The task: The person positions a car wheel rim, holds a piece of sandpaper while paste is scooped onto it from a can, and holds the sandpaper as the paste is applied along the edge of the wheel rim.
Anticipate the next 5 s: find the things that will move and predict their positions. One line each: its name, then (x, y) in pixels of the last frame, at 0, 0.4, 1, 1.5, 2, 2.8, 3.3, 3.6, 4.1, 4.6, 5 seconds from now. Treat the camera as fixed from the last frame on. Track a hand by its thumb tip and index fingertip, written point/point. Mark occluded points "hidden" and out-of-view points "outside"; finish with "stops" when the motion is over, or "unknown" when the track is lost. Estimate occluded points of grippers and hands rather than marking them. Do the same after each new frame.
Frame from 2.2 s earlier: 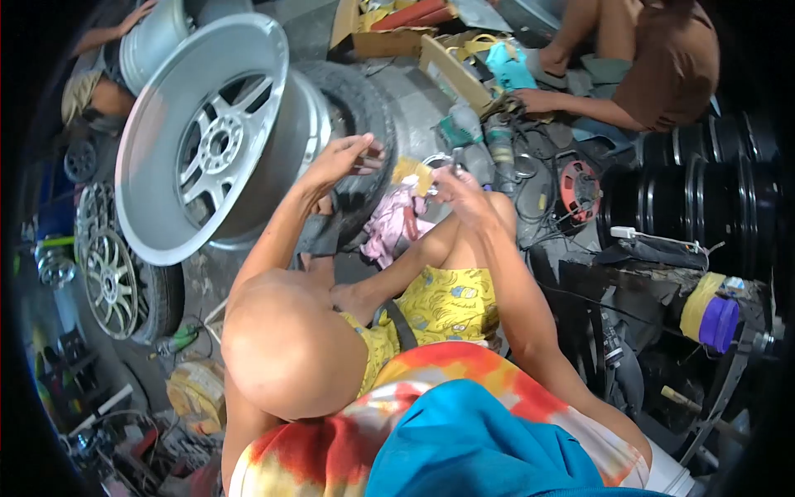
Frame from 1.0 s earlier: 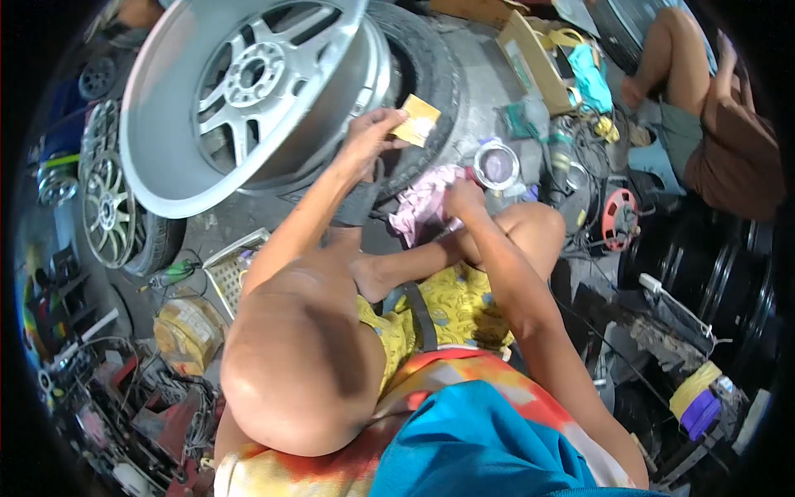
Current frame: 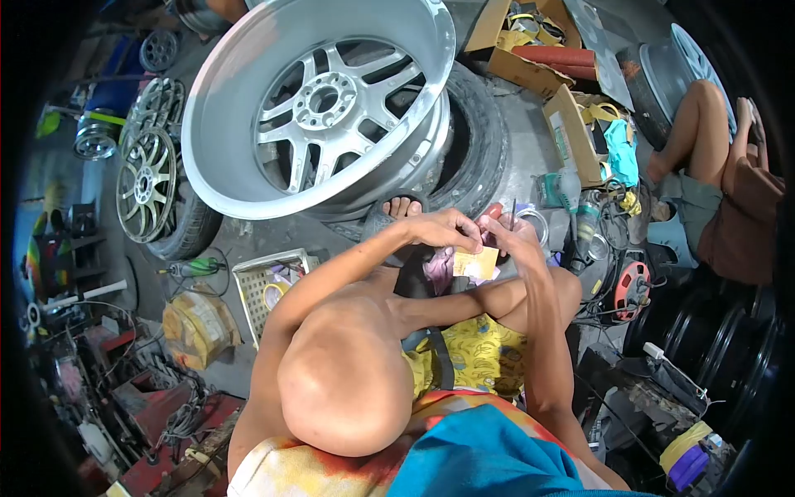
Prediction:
yellow sandpaper piece: (476, 262) (472, 217) (462, 207) (476, 225) (481, 238) (485, 246) (485, 248) (483, 244) (486, 251) (494, 238) (492, 224)
red hardener tube: (491, 216) (456, 177) (449, 176) (475, 197) (483, 211) (473, 226) (474, 227) (473, 225) (495, 231) (492, 234) (488, 237)
small metal spatula: (513, 215) (532, 207) (493, 226) (526, 212) (527, 216) (513, 231) (507, 233) (503, 235) (529, 241) (528, 250) (502, 249)
left hand: (479, 248)/(477, 249) (467, 207)/(463, 209) (461, 193)/(456, 200) (467, 221)/(464, 214) (470, 232)/(470, 224) (479, 242)/(470, 236) (477, 240)/(475, 236) (477, 238)/(474, 234) (485, 240)/(481, 239) (492, 227)/(488, 231) (490, 209)/(488, 210)
right hand: (486, 215)/(487, 221) (526, 217)/(515, 211) (506, 239)/(505, 229) (539, 224)/(538, 215) (545, 226)/(543, 215) (531, 237)/(527, 226) (524, 241)/(523, 230) (520, 244)/(518, 234) (542, 248)/(535, 241) (539, 257)/(537, 254) (520, 260)/(520, 248)

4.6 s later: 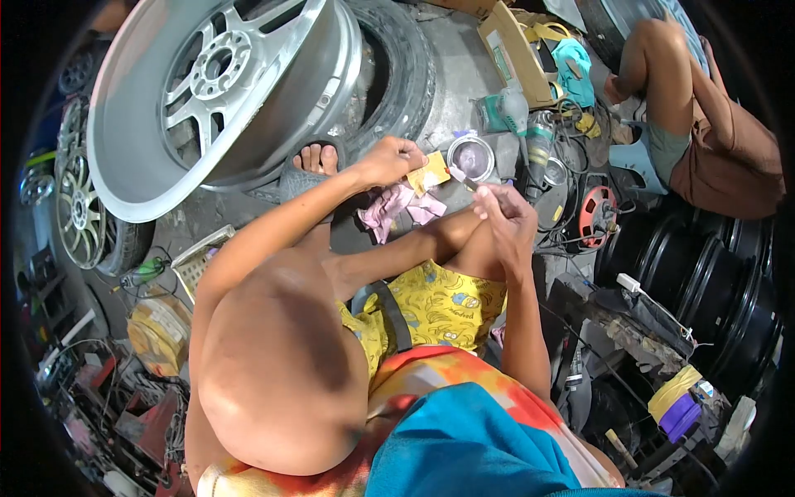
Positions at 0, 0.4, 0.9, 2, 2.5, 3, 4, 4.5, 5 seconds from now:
yellow sandpaper piece: (429, 173) (421, 158) (418, 148) (409, 131) (400, 128) (409, 131) (408, 138) (400, 131) (390, 110)
red hardener tube: (420, 168) (412, 171) (400, 176) stops
small metal spatula: (468, 183) (432, 187) (447, 165) (432, 156) (426, 158) (427, 156) (421, 176) (414, 155) (430, 145)
left hand: (423, 162)/(421, 166) (416, 141)/(414, 143) (409, 131)/(406, 132) (398, 115)/(397, 114) (391, 114)/(395, 114) (399, 114)/(403, 113) (398, 123)/(401, 122) (386, 119)/(395, 122) (375, 95)/(385, 97)
right hand: (483, 189)/(480, 187) (456, 197)/(455, 183) (465, 181)/(465, 171) (457, 174)/(457, 161) (454, 175)/(454, 159) (453, 176)/(453, 163) (439, 183)/(434, 174) (431, 180)/(433, 157) (455, 174)/(457, 157)

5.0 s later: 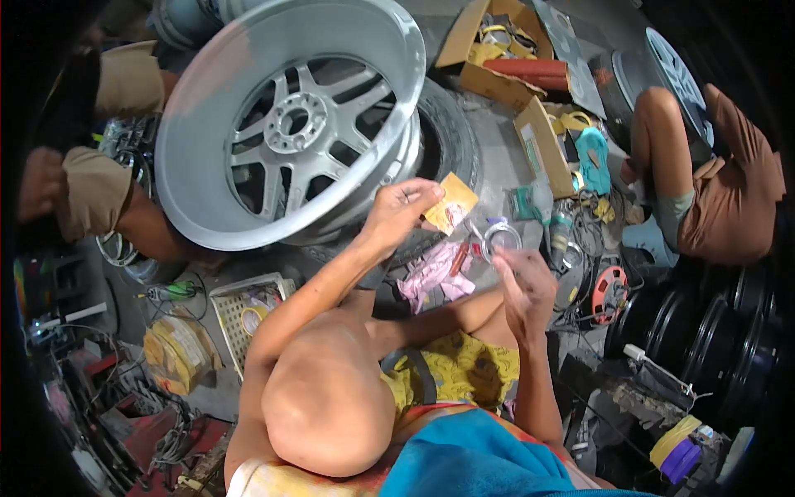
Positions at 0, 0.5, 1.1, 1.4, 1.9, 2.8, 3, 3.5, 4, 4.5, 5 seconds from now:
yellow sandpaper piece: (450, 203) (449, 218) (420, 244) (421, 242) (422, 235) (429, 239) (429, 235) (424, 232) (413, 231) stops
small metal spatula: (479, 236) (460, 246) (453, 259) (450, 260) (451, 247) (440, 255) (437, 261) (440, 247) (427, 249) stops
left hand: (441, 189)/(445, 190) (443, 205)/(443, 202) (420, 229)/(415, 231) (421, 229)/(419, 230) (419, 223)/(418, 222) (427, 225)/(425, 223) (426, 221)/(424, 220) (414, 221)/(419, 225) (405, 218)/(406, 218) stops
right hand: (497, 260)/(499, 247) (485, 262)/(484, 250) (467, 271)/(463, 264) (463, 270)/(460, 263) (465, 259)/(463, 251) (453, 259)/(447, 255) (453, 264)/(445, 260) (451, 262)/(454, 249) (442, 261)/(441, 250) stops

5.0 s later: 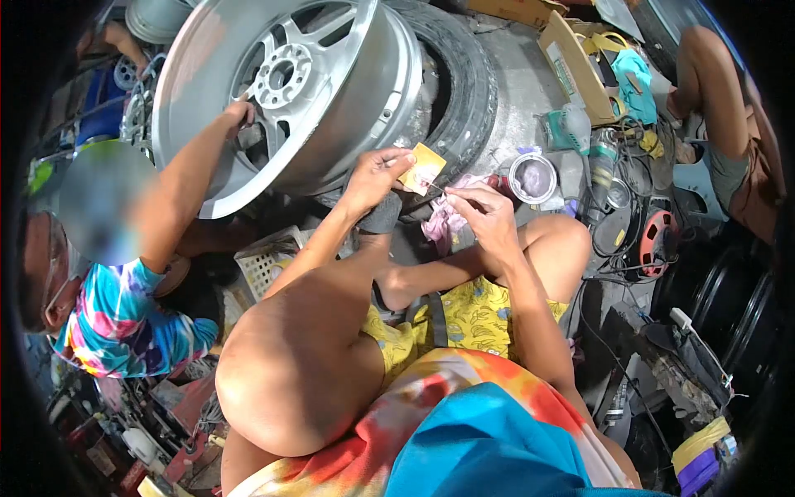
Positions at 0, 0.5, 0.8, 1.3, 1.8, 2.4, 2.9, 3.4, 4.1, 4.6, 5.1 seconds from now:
yellow sandpaper piece: (422, 168) (430, 179) (425, 170) (427, 169) (430, 176) (431, 178) (430, 181) (416, 192) (392, 197) (389, 210) (399, 229)
small metal spatula: (437, 188) (445, 191) (437, 206) (443, 187) (439, 199) (440, 199) (467, 191) (425, 220) (406, 235) (399, 259) (444, 235)
left hand: (412, 156)/(417, 154) (422, 165)/(425, 162) (417, 157)/(420, 156) (414, 159)/(424, 162) (420, 162)/(424, 160) (421, 163)/(423, 161) (416, 167)/(418, 161) (401, 176)/(405, 169) (374, 187)/(385, 183) (375, 194)/(382, 187) (385, 217)/(392, 201)
right hand: (455, 198)/(453, 189) (456, 194)/(451, 189) (452, 207)/(446, 203) (458, 205)/(458, 190) (459, 210)/(456, 197) (458, 208)/(456, 196) (473, 200)/(470, 190) (439, 229)/(434, 217) (428, 251)/(425, 239) (427, 271)/(426, 255) (462, 256)/(458, 239)

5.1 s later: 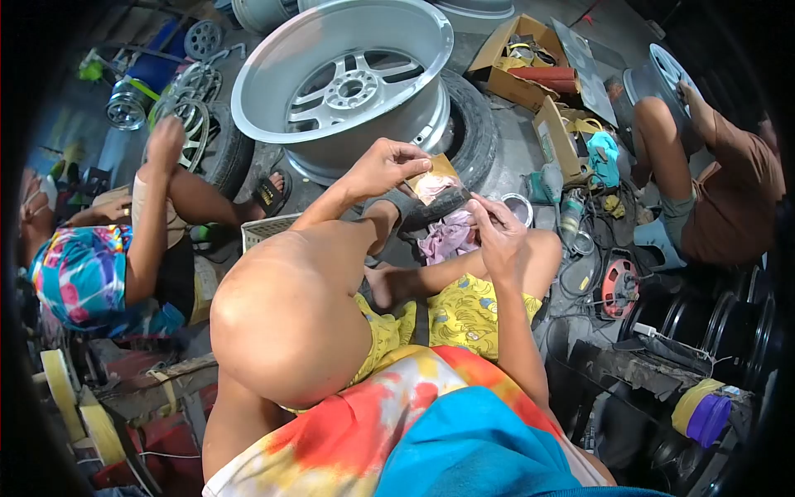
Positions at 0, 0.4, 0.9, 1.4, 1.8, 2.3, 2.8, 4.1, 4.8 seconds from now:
yellow sandpaper piece: (432, 178) (438, 188) (444, 179) (411, 177) (403, 167) (386, 140) (404, 130) hidden (468, 99)
small metal spatula: (461, 188) (440, 208) (459, 193) (427, 226) (500, 159) (478, 53) (456, 22) (430, 135) (444, 163)
large silver wheel rim: (352, 91) (352, 91) (352, 91) (352, 91) (352, 91) (352, 91) (351, 89) (384, 97) (388, 104)
left hand: (429, 161)/(431, 162) (436, 167)/(438, 170) (437, 163)/(441, 167) (402, 167)/(408, 171) (399, 147)/(404, 150) (375, 132)/(376, 128) (393, 127)/(392, 121) (258, 29)/(276, 22) (470, 79)/(462, 90)
right hand: (471, 204)/(469, 194) (451, 212)/(447, 204) (466, 215)/(469, 201) (448, 238)/(449, 226) (497, 166)/(497, 174) (454, 41)/(473, 58) (435, 44)/(457, 36) (390, 154)/(432, 155) (514, 210)/(497, 218)

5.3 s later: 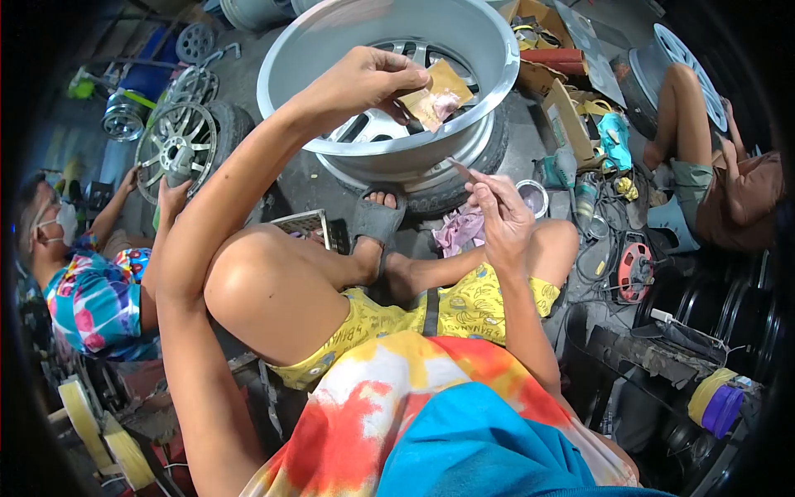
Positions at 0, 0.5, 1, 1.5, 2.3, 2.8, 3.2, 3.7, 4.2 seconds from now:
yellow sandpaper piece: (436, 94) (426, 74) (400, 42) (397, 43) (395, 56) (420, 75) (499, 92) (528, 92) hidden
small metal spatula: (461, 169) (446, 146) (403, 147) (396, 145) (417, 150) (475, 166) (536, 139) (533, 139) (518, 101)
left hand: (429, 70)/(430, 86) (421, 53)/(420, 67) (390, 21)/(396, 37) (388, 24)/(393, 42) (386, 32)/(391, 49) (415, 46)/(415, 63) (501, 63)/(495, 82) (527, 66)/(521, 87) (554, 214)/(552, 198)
right hand: (479, 184)/(475, 169) (457, 170)/(462, 148) (401, 150)/(411, 144) (405, 159)/(411, 144) (421, 168)/(431, 151) (483, 183)/(482, 173) (558, 167)/(563, 149) (552, 165)/(553, 144) (537, 123)/(536, 107)

